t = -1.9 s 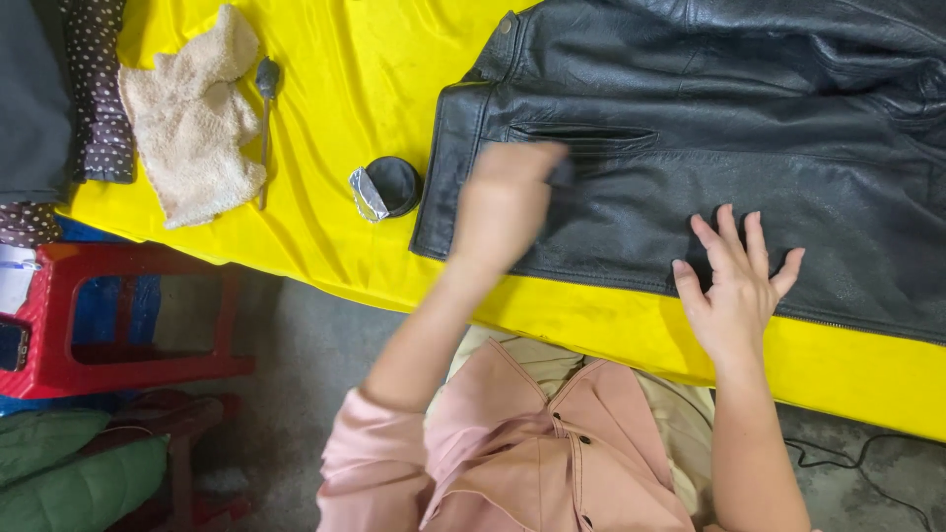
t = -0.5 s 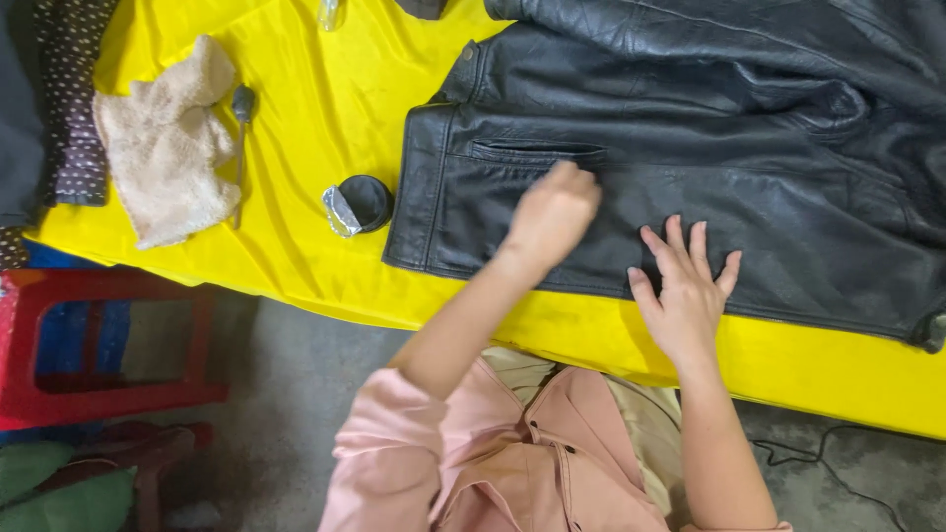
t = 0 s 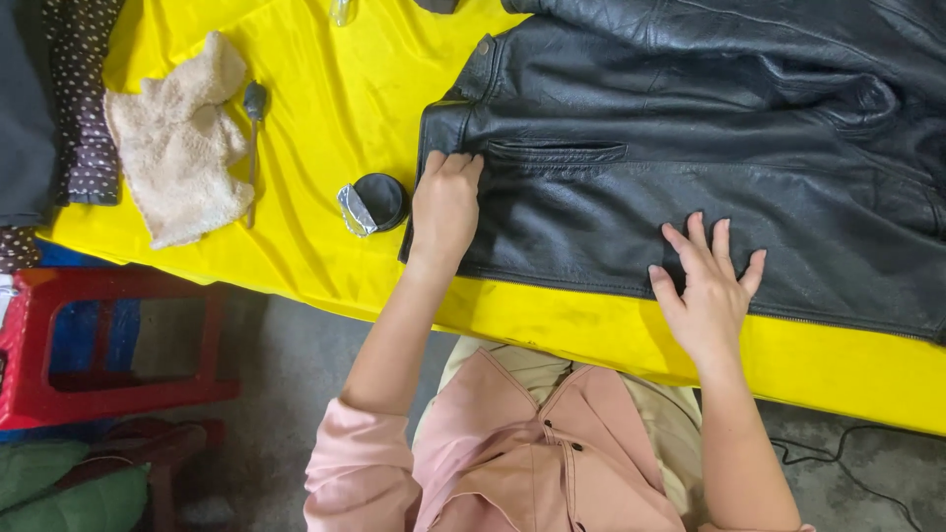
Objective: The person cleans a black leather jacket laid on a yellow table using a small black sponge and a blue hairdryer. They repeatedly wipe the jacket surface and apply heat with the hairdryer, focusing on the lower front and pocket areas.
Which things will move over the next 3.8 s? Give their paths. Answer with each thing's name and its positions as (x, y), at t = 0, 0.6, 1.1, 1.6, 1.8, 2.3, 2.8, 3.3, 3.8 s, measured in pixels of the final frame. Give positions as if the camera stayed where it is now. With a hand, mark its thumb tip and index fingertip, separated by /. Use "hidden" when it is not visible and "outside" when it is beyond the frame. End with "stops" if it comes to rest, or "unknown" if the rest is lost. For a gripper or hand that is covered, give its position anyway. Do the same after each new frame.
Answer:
small black sponge: (467, 163) (470, 174) (430, 223) (440, 275) (419, 221) (418, 276) (377, 209) (367, 209) (428, 199)
left hand: (467, 171)/(478, 164) (461, 175)/(472, 166) (428, 228)/(447, 213) (427, 277)/(443, 258) (413, 226)/(431, 208) (406, 283)/(419, 260) (360, 209)/(379, 202) (343, 210)/(371, 194) (434, 206)/(437, 202)
right hand: (656, 269)/(667, 231) (503, 165)/(477, 144) (499, 155)/(474, 138) (500, 157)/(473, 142) (501, 155)/(474, 140) (501, 157)/(472, 142) (499, 156)/(472, 142) (499, 156)/(472, 141) (471, 152)/(471, 133)

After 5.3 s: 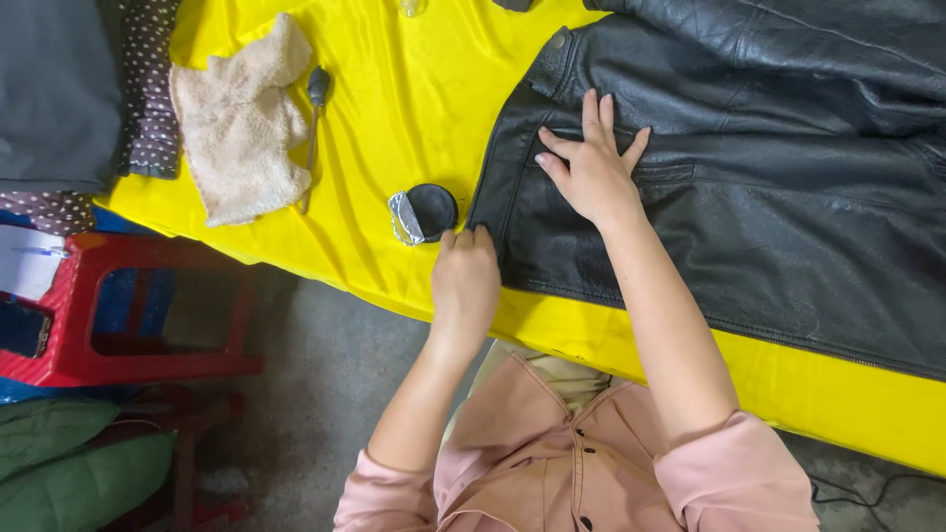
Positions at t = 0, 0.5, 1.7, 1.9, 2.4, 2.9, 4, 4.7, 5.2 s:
small black sponge: (477, 233) (462, 231) (456, 249) (515, 162) (405, 193) (424, 174) (482, 233) (508, 216) (557, 229)
black leather jacket: (774, 168) (774, 168) (774, 168) (774, 168) (774, 168) (774, 168) (774, 168) (821, 177) (775, 190)
left hand: (474, 244)/(482, 237) (445, 247)/(467, 215) (450, 251)/(449, 250) (499, 176)/(509, 146) (398, 214)/(398, 187) (419, 192)/(408, 173) (480, 236)/(484, 225) (511, 222)/(499, 223) (573, 234)/(557, 227)
right hand: (543, 156)/(539, 137) (541, 159)/(539, 137) (543, 160)/(541, 137) (543, 158)/(541, 134) (541, 158)/(541, 137) (425, 220)/(432, 124) (816, 268)/(826, 238) outside outside

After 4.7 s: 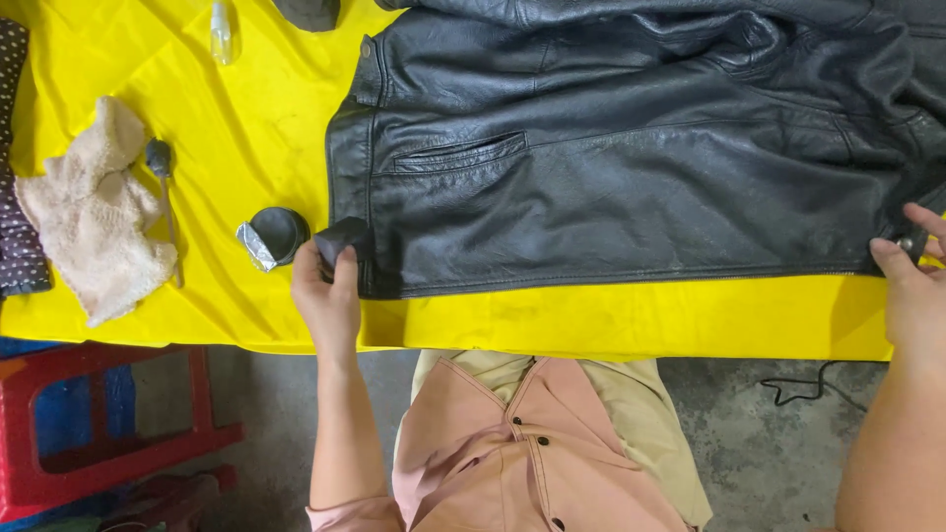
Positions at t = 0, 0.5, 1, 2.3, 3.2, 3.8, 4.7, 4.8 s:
small black sponge: (343, 241) (380, 243) (584, 170) (559, 179) (506, 244) (533, 180) (551, 274) (528, 303)
black leather jacket: (628, 115) (607, 136) stops
left hand: (345, 247)/(339, 250) (396, 243)/(381, 241) (578, 186)/(583, 165) (547, 182)/(554, 175) (508, 250)/(516, 241) (543, 201)/(546, 181) (544, 279)/(555, 271) (520, 306)/(531, 297)
right hand: (873, 242)/(905, 209) (842, 270)/(887, 223) (597, 208)/(597, 138) (599, 226)/(599, 142) (599, 233)/(597, 145) (601, 236)/(594, 155) stops

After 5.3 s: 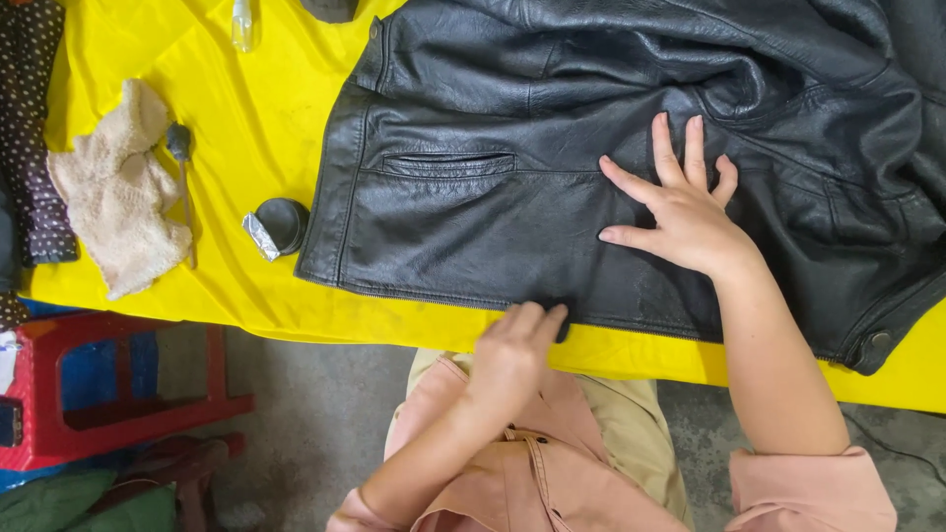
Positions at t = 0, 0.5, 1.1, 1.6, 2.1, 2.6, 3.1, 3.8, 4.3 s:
small black sponge: (553, 322) (591, 311) (576, 339) (561, 327) (588, 264) (572, 201) (563, 252) (472, 286) (501, 273)
left hand: (543, 325)/(555, 312) (580, 327)/(594, 297) (549, 337)/(582, 318) (545, 325)/(567, 311) (582, 274)/(597, 266) (571, 214)/(579, 213) (567, 258)/(573, 254) (470, 294)/(482, 282) (499, 282)/(512, 267)
right hand: (606, 236)/(606, 169) (610, 217)/(602, 162) (616, 201)/(600, 162) (626, 190)/(600, 163) (628, 190)/(601, 163) (627, 202)/(607, 172) stops

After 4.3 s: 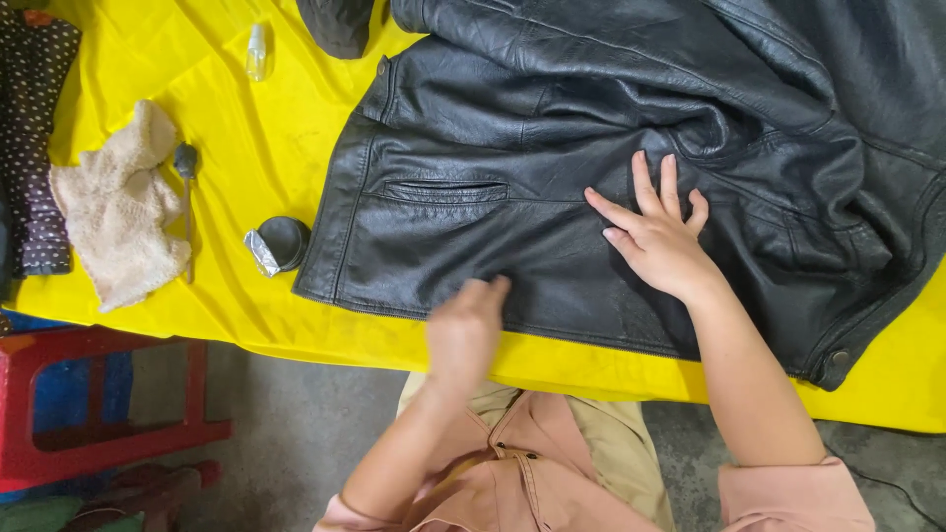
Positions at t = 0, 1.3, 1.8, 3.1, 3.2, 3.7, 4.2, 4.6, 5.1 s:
small black sponge: (495, 291) (608, 285) (573, 337) (538, 275) (512, 272) (527, 258) (197, 298) (223, 262) (281, 235)
left hand: (493, 300)/(505, 286) (597, 291)/(604, 288) (559, 338)/(575, 326) (531, 291)/(546, 270) (507, 282)/(520, 266) (529, 271)/(537, 255) (183, 309)/(203, 298) (224, 266)/(212, 255) (282, 250)/(274, 238)
right hand: (612, 231)/(589, 200) (614, 231)/(590, 197) (615, 230)/(590, 197) (613, 228)/(592, 193) (617, 228)/(594, 193) (621, 224)/(595, 193) (614, 208)/(607, 181) (342, 283)/(326, 200) (292, 266)/(297, 184)

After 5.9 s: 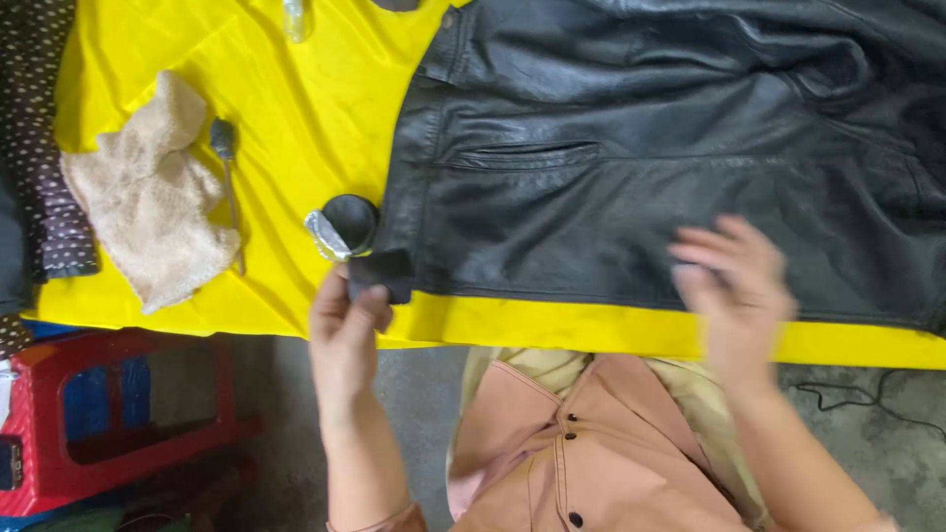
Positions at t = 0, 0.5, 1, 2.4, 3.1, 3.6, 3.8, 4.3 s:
small black sponge: (380, 275) (687, 274) (702, 292) (697, 197) (594, 309) (580, 313) (550, 280) (464, 130)
black leather jacket: (704, 139) (704, 139) (704, 139) (704, 139) (704, 139) (704, 139) (704, 139) (727, 131)
left hand: (380, 291)/(375, 283) (672, 296)/(682, 270) (686, 307)/(697, 285) (697, 202)/(699, 203) (574, 319)/(596, 300) (554, 318)/(585, 299) (543, 288)/(541, 272) (466, 131)/(446, 122)
right hand: (680, 273)/(678, 256) (823, 325)/(809, 309) (839, 318)/(808, 311) (831, 318)/(807, 310) (851, 325)/outside (877, 287)/(907, 253) outside outside

